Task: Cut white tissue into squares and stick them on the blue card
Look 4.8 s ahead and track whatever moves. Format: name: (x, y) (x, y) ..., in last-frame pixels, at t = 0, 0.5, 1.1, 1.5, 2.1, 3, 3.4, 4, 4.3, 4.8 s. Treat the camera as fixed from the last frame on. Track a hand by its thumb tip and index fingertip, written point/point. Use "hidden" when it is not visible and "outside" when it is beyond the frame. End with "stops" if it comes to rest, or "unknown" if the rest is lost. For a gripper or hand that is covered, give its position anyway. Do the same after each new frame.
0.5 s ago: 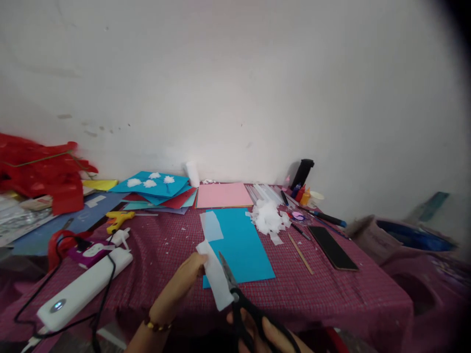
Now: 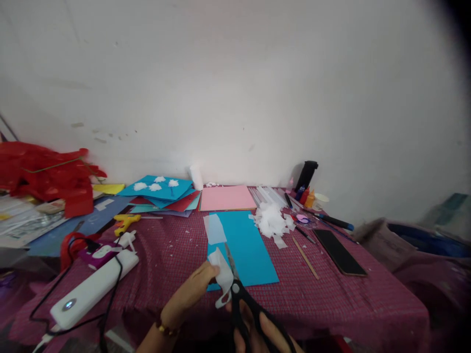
black-handled scissors: hidden (237, 287) (256, 263) (253, 249) (250, 235) (250, 227) stops
folded white tissue strip: (222, 275) (223, 274) (202, 254) (194, 236) (190, 235) stops
white tissue piece: (214, 228) (214, 228) (214, 228) (214, 228) (216, 227) (247, 267) (242, 266) (243, 272) (238, 274) (236, 275)
left hand: (218, 268)/(225, 278) (218, 266)/(223, 277) (210, 248)/(207, 254) (197, 232)/(193, 237) (214, 236)/(212, 240) (235, 271)/(241, 266) (237, 281)/(240, 270) (225, 275)/(230, 271) (218, 273)/(217, 280) (217, 274)/(211, 281)

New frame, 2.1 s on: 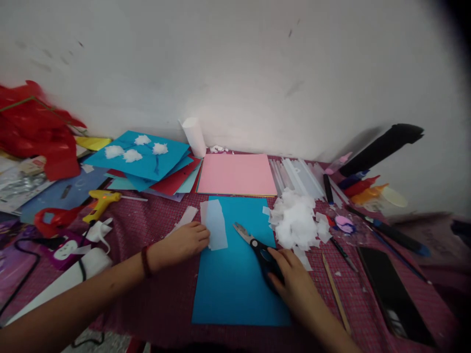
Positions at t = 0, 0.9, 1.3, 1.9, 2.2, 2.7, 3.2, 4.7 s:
white tissue piece: (214, 225) (247, 299) (241, 298) (241, 307) (233, 305) (231, 305) (232, 307) (235, 297)
left hand: (208, 243)/(206, 246) (229, 311)/(239, 301) (229, 329)/(237, 309) (215, 314)/(223, 307) (206, 308)/(204, 313) (206, 302)/(197, 309) (206, 301)/(196, 310) (230, 307)/(216, 309)
right hand: (275, 270)/(266, 249) (267, 312)/(258, 313) (264, 316)/(258, 317) (266, 320)/(262, 326) (264, 313)/(264, 323) (263, 313)/(263, 318) (265, 309)/(265, 312) (263, 282)/(249, 276)

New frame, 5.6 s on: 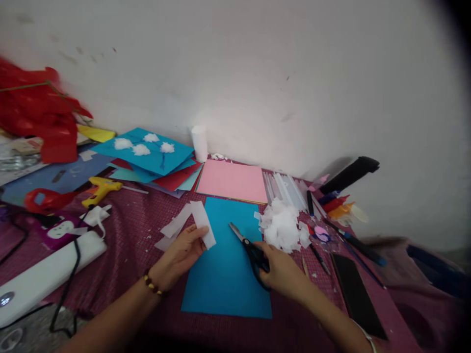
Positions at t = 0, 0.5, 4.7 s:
black-handled scissors: (251, 249) hidden (255, 283)
white tissue piece: (203, 224) (208, 221) (240, 277)
left hand: (210, 228)/(211, 223) (208, 221)/(204, 221) (234, 264)/(239, 257)

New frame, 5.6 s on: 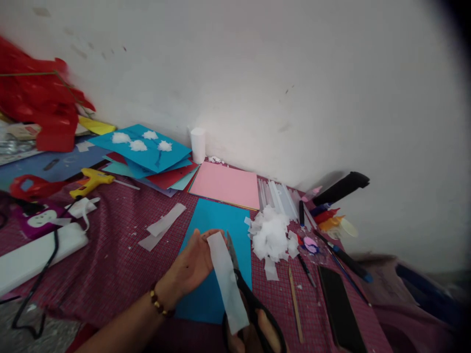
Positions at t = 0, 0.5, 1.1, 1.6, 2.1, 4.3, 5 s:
black-handled scissors: hidden hidden (237, 287) (235, 287) (222, 293) (231, 267) (228, 261)
white tissue piece: (228, 280) (229, 280) (225, 286) (206, 251) (204, 249) (202, 251) hidden
left hand: (201, 228)/(220, 233) (221, 238)/(217, 243) (223, 246)/(217, 249) (208, 232)/(208, 235) (206, 230)/(207, 233) (200, 234)/(199, 239) unknown

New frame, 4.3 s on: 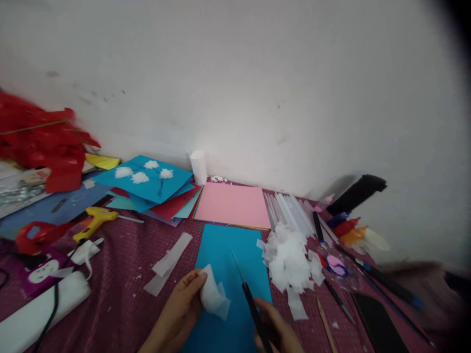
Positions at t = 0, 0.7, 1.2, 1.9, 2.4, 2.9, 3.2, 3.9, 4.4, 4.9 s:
black-handled scissors: (249, 299) (245, 291) (245, 291) (247, 284) (247, 289) (256, 284) (251, 286) (270, 314) (262, 304) (267, 301)
white tissue piece: (213, 293) hidden hidden (188, 281) (196, 297) (188, 290) (189, 288) (249, 242) (259, 250) (265, 254)
white tissue strip: hidden hidden hidden hidden (199, 343) (197, 329) (197, 329) (197, 329) hidden hidden

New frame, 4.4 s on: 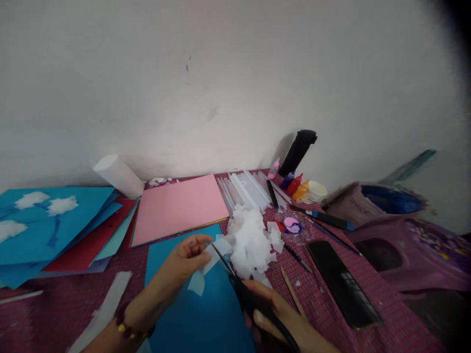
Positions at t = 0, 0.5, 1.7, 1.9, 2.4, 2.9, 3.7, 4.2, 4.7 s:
black-handled scissors: (243, 290) (247, 283) (254, 283) (256, 282) (257, 291) (255, 288) (259, 289) (257, 284) (281, 293)
white tissue piece: (208, 262) (216, 262) (222, 259) (226, 252) (223, 240) (229, 253) (229, 239) (234, 245) hidden
left hand: (215, 254)/(212, 242) (228, 247)/(223, 226) (236, 250)/(228, 255) (234, 251)/(227, 255) (225, 237)/(219, 243) (237, 249)/(228, 256) (230, 240)/(222, 245) (238, 246)/(231, 251) (173, 289)/(178, 282)
right hand: (256, 319)/(234, 290) (265, 306)/(243, 283) (274, 301)/(250, 280) (274, 295)/(254, 278) (285, 314)/(258, 285) (278, 302)/(251, 281) (282, 312)/(256, 281) (274, 297)/(254, 284) (306, 336)/(270, 321)

